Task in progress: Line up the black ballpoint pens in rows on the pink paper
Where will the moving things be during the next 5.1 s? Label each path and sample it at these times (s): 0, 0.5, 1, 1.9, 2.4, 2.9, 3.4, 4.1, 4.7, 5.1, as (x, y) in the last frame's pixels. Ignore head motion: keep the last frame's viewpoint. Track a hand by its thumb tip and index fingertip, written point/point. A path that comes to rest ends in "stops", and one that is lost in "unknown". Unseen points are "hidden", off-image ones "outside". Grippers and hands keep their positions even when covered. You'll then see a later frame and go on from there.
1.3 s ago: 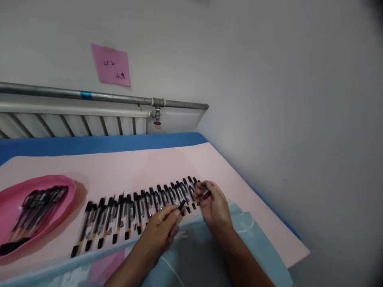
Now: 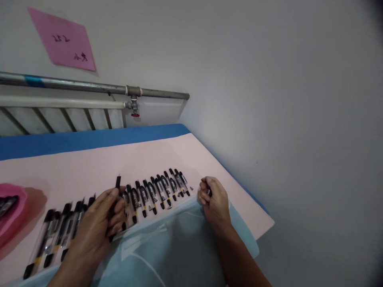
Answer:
black ballpoint pen: (114, 203) (106, 202) (107, 201) (108, 203) (107, 204) (108, 203) (109, 203) (109, 203) (125, 199) (146, 207)
clear and black pen cap: (209, 191) (214, 199) (187, 206) (176, 207) (176, 206) (176, 205) (177, 206) (176, 206) (179, 216) (182, 205)
left hand: (122, 190)/(125, 189) (113, 189)/(115, 189) (113, 187)/(115, 189) (115, 188)/(119, 190) (115, 188)/(119, 190) (115, 188)/(119, 190) (115, 189)/(120, 191) (115, 190)/(120, 190) (128, 195)/(129, 201) (150, 207)/(150, 214)
right hand: (207, 178)/(204, 180) (211, 184)/(207, 187) (181, 204)/(177, 206) (172, 205)/(174, 209) (173, 206)/(174, 209) (173, 206)/(174, 208) (172, 207)/(172, 208) (174, 208)/(174, 209) (173, 221)/(171, 222) (172, 206)/(169, 206)

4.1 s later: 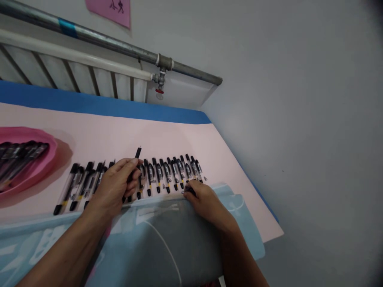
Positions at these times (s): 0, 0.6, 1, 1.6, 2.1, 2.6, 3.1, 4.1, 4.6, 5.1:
black ballpoint pen: (132, 171) (148, 172) (172, 185) (185, 198) (186, 199) (184, 195) (180, 192) (163, 200) (168, 209) (169, 217)
clear and black pen cap: (191, 191) (195, 201) (203, 192) (206, 194) (221, 187) (229, 189) (223, 192) (213, 193) (203, 189) (194, 184)
thin pen ink refill: hidden hidden hidden hidden (198, 188) (206, 183) (194, 192) (188, 199) (170, 207) (171, 213)
left hand: (140, 160)/(143, 162) (152, 169)/(151, 175) (172, 185)/(169, 192) (182, 200)/(179, 206) (183, 198)/(183, 197) (178, 194)/(180, 194) (175, 189)/(174, 187) (168, 180)/(171, 185) (175, 191)/(176, 196) (175, 191)/(174, 191)
right hand: (189, 192)/(188, 193) (188, 204)/(186, 205) (192, 190)/(188, 190) (193, 191)/(190, 191) (212, 181)/(208, 181) (231, 174)/(228, 177) (221, 177)/(218, 178) (207, 178)/(205, 181) (179, 172)/(179, 176) (180, 182)/(177, 179)

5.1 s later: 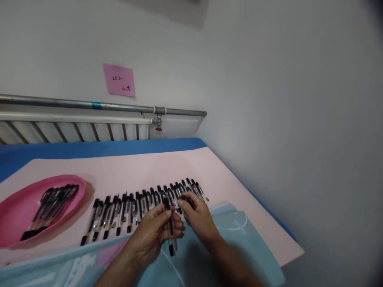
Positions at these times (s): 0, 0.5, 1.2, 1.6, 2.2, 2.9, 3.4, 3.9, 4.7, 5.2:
black ballpoint pen: (169, 227) (171, 228) (209, 188) (208, 187) (205, 187) stops
clear and black pen cap: (190, 203) (193, 247) (213, 205) (220, 191) (211, 195) (197, 200) (180, 208) (180, 212) (212, 188) (212, 178)
left hand: (175, 209)/(175, 211) (172, 216)/(174, 213) (178, 205)/(177, 202) (174, 206)/(173, 203) (163, 202)/(162, 197) (148, 198)/(148, 194) (151, 199)/(151, 195) (151, 200)/(150, 196) (155, 204)/(152, 199) (156, 204)/(153, 199)
right hand: (179, 202)/(177, 200) (178, 241)/(177, 232) (214, 192)/(215, 194) (215, 191)/(212, 193) (213, 192)/(210, 194) (191, 199)/(188, 200) (179, 210)/(175, 207) (178, 213)/(175, 214) (209, 190)/(206, 190) (213, 181)/(208, 176)

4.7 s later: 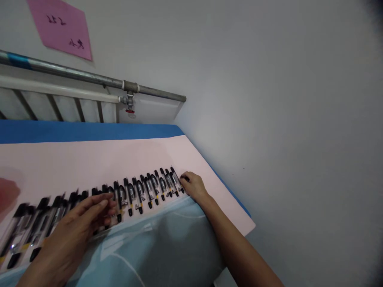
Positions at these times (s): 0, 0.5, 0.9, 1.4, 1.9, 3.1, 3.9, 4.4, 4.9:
black ballpoint pen: hidden hidden hidden hidden hidden (145, 205) (142, 209) (139, 209) (141, 215)
clear and black pen cap: (185, 178) (185, 167) (178, 173) stops
clear and black pen cap: hidden hidden hidden hidden hidden hidden hidden (169, 205) (178, 196)
thin pen ink refill: hidden hidden hidden hidden hidden hidden hidden (153, 196) (161, 192)
left hand: (113, 204)/(110, 197) (114, 204)/(113, 197) (114, 204)/(113, 197) (105, 199)/(108, 195) unknown
right hand: (182, 179)/(179, 179) (187, 170)/(182, 165) (184, 172)/(181, 167) (185, 172)/(182, 171) (185, 175)/(184, 173) (152, 190)/(150, 189) (148, 198)/(147, 198) (158, 188)/(159, 189) (172, 179)/(174, 180)

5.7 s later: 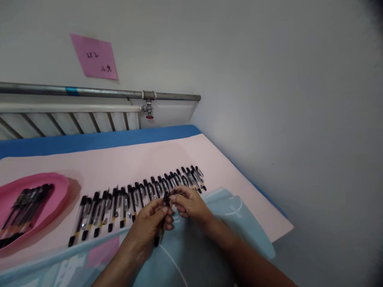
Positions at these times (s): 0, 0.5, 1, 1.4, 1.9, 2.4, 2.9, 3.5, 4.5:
black ballpoint pen: (162, 219) (164, 221) (183, 201) (212, 174) (204, 179) stops
clear and black pen cap: hidden hidden (201, 198) hidden hidden hidden (211, 167) (209, 172) (207, 178)
left hand: (172, 206)/(170, 203) (173, 207)/(166, 193) (170, 204)/(167, 195) (168, 202)/(166, 196) (169, 204)/(169, 198) (169, 207)/(170, 201) stops
right hand: (171, 197)/(172, 194) (169, 202)/(169, 204) (189, 184)/(191, 187) (210, 164)/(215, 165) (206, 168)/(205, 170) (209, 173)/(206, 175) (210, 168)/(205, 163) (209, 172)/(204, 169) (216, 172)/(211, 171)

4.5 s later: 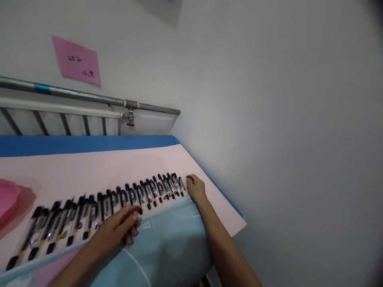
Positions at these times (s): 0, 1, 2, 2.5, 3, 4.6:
left hand: (138, 212)/(140, 208) outside unknown
right hand: (188, 177)/(184, 177) (169, 283)/(156, 274) outside outside outside outside

